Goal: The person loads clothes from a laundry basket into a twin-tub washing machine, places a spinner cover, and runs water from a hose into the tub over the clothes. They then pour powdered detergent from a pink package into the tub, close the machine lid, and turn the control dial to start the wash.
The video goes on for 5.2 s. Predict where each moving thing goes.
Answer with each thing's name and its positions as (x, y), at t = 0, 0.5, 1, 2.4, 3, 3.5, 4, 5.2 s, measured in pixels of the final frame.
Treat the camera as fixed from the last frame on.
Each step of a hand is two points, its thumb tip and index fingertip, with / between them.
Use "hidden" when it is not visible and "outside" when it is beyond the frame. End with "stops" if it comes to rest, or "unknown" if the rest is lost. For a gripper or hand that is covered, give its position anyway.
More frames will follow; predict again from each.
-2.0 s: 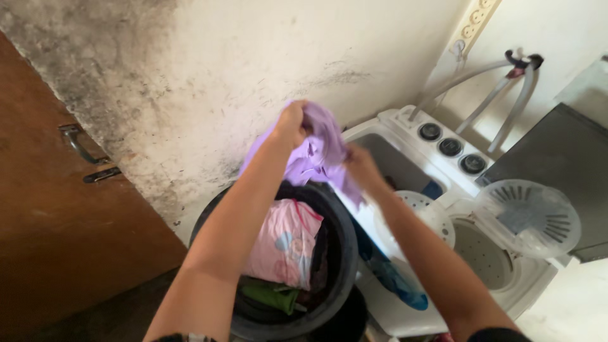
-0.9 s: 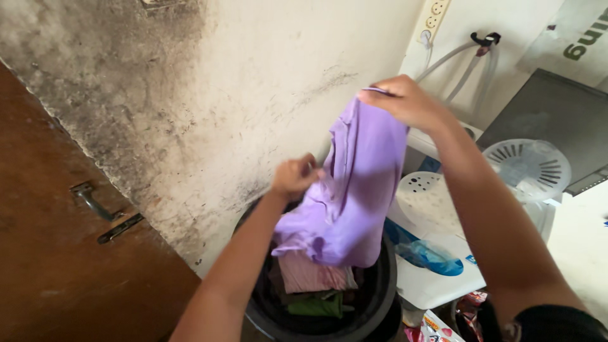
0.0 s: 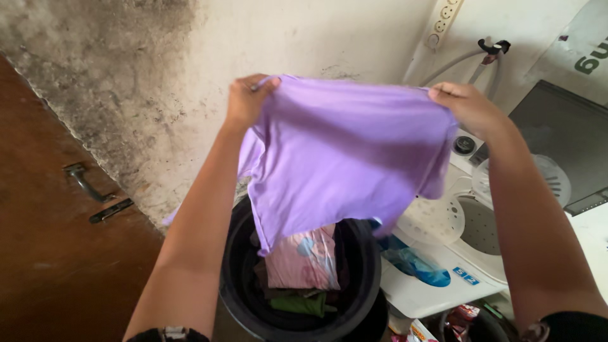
purple shirt: (342, 152) (349, 148) (340, 180) (353, 176) (356, 151) (324, 170) (320, 156) (325, 266)
left hand: (279, 85)/(274, 83) (275, 65)/(267, 69) (339, 100)/(336, 83) (335, 160)/(335, 157) (295, 109)/(292, 105) (302, 132)/(327, 129) (321, 112)/(330, 113) (345, 218)/(343, 211)
right hand: (431, 94)/(425, 95) (442, 120)/(441, 114) (379, 104)/(375, 105) (346, 120)/(349, 111) (396, 99)/(403, 101) (340, 91)/(332, 92) (350, 129)/(346, 120) (431, 209)/(429, 205)

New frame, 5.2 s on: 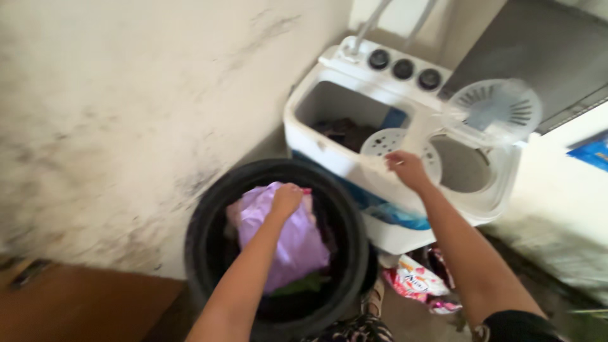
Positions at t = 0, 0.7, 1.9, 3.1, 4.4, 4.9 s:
purple shirt: (290, 239) (266, 239) stops
dark navy garment: hidden (448, 180) (409, 240) (504, 126) (280, 152) (287, 164)
translucent slotted inner lid: (494, 111) (511, 90) (492, 122) stops
left hand: (301, 188)/(297, 180) (449, 116)/(459, 103) (428, 152)/(416, 131) (456, 116)/(434, 122) (276, 123)/(261, 99) (287, 118)/(269, 100)
right hand: (388, 163)/(386, 158) (483, 103)/(480, 94) (394, 236)/(392, 234) (490, 100)/(487, 103) (297, 103)/(294, 92) (302, 131)/(290, 125)

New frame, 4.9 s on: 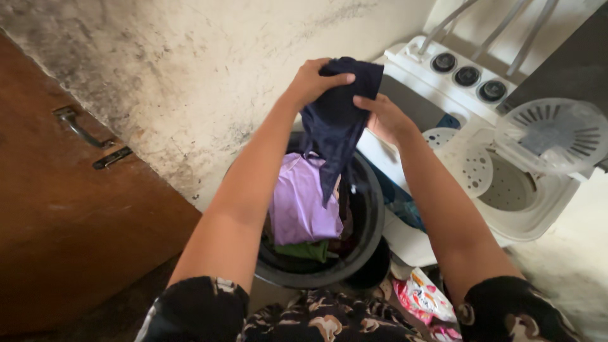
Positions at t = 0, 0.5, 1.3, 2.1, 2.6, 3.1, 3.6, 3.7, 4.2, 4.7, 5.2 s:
dark navy garment: (340, 114) (352, 145) (345, 190) stops
white perforated spinner cover: (458, 163) (458, 163) (463, 171) (445, 125) (504, 195) (504, 195) hidden hidden hidden hidden hidden
translucent slotted inner lid: (551, 135) (551, 135) (563, 148) (501, 186) hidden hidden hidden hidden hidden hidden hidden
dark spin tub lid: (570, 66) (570, 66) (570, 66) (570, 66) outside (538, 155) (494, 218) (487, 199) stops
black control dial: (466, 77) (466, 77) (466, 77) (466, 77) (466, 77) (466, 77) (466, 77) (466, 77) (489, 78) (490, 76) (482, 77)
left hand: (349, 82)/(338, 67) (344, 132)/(347, 146) (438, 169)/(427, 151) (407, 119)/(405, 125) (456, 169)/(447, 161) (450, 128)/(442, 131) (442, 132)/(438, 121) (447, 127)/(444, 114) (473, 104)/(477, 79) (478, 97)/(456, 93) (401, 97)/(387, 90)
right hand: (359, 100)/(350, 94) (365, 138)/(356, 135) (542, 144)/(558, 134) (484, 207)/(495, 199) outside (556, 211)/(563, 170) (496, 169)/(502, 158) (509, 121)/(520, 107) outside outside outside

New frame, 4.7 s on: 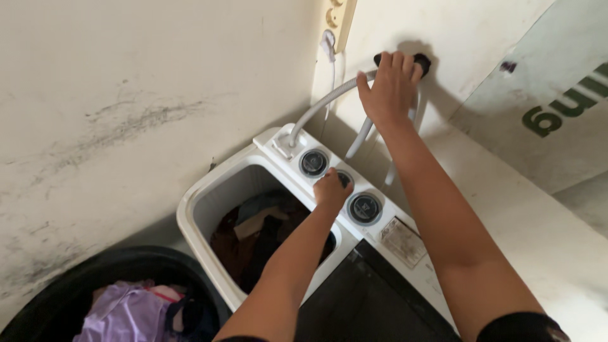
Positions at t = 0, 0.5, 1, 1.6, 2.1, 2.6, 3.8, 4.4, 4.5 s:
grey water hose: (328, 98) (328, 98) (328, 98) (322, 112) (351, 100) (347, 102) (338, 136) (327, 119) (332, 119)
black control dial: (341, 182) (327, 193) stops
black water tap: (401, 63) (383, 73) (377, 78) (388, 85) (391, 80) stops
left hand: (352, 187)/(331, 177) (258, 189)/(244, 178) (237, 212)/(230, 198) (298, 154)/(283, 142) (208, 206)/(195, 188) (205, 205)/(198, 186) (305, 220)/(304, 195) (304, 185)/(305, 181) (303, 174)/(305, 169)
right hand: (359, 76)/(380, 63) (354, 86)/(371, 74) (373, 73)/(383, 81) (366, 97)/(369, 99) (289, 153)/(297, 146) (296, 156)/(305, 150) (257, 230)/(261, 219) (311, 203)/(313, 201) (360, 146)/(368, 153)

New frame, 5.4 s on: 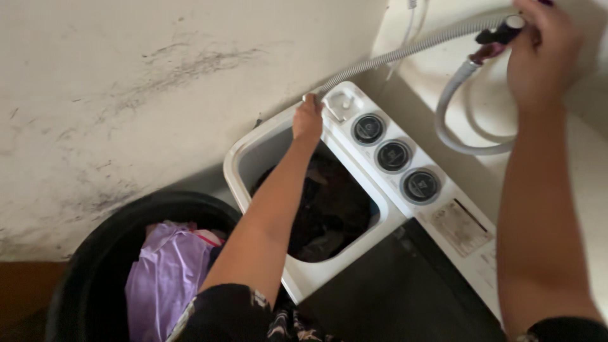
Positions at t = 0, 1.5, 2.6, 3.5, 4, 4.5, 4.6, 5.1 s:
grey water hose: (399, 52) (375, 72) (418, 132) (435, 126) (427, 127) (431, 104) (433, 105) (436, 123)
left hand: (321, 106)/(313, 99) (329, 140)/(325, 127) (329, 185)/(333, 194) (304, 180)/(297, 166) (272, 189)/(273, 170) (260, 223)/(264, 208) (261, 216)/(263, 210) (272, 235)/(261, 194)
right hand: (525, 39)/(517, 10) (320, 165)/(322, 163) (336, 219)/(337, 215) (324, 207)/(339, 193) (337, 205)/(347, 196) (324, 196)/(331, 190) (328, 196)/(336, 185) (365, 222)/(369, 217)

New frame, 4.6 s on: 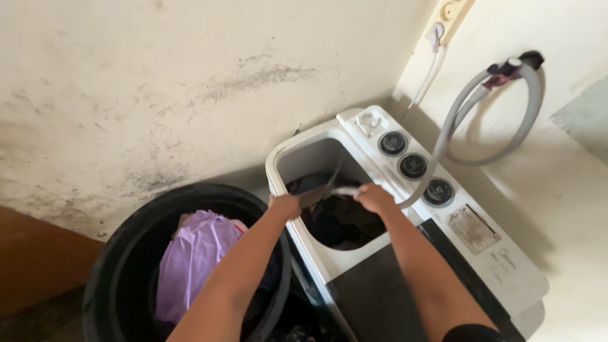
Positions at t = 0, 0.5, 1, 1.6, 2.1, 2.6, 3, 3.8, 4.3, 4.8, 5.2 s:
grey water hose: (448, 122) (450, 135) (452, 139) (449, 128) (439, 125) (431, 123) (446, 122) (447, 150) (423, 143) (446, 138) (433, 143)
left hand: (296, 208)/(296, 204) (304, 225)/(296, 190) (311, 240)/(298, 188) (351, 224)/(344, 180) (361, 201)/(366, 194) (356, 197)/(364, 189) (338, 196)/(347, 193) (331, 229)/(341, 225) (303, 175)/(306, 168) (298, 179)/(302, 175) (304, 176)/(300, 181)
right hand: (357, 193)/(363, 186) (389, 218)/(391, 215) (383, 217)/(386, 211) (354, 209)/(356, 193) (489, 65)/(523, 66) (496, 65)/(521, 48) (381, 183)/(392, 180) (352, 229)/(350, 233) (351, 201)/(356, 199) (343, 190)/(348, 187) (353, 197)/(354, 197)

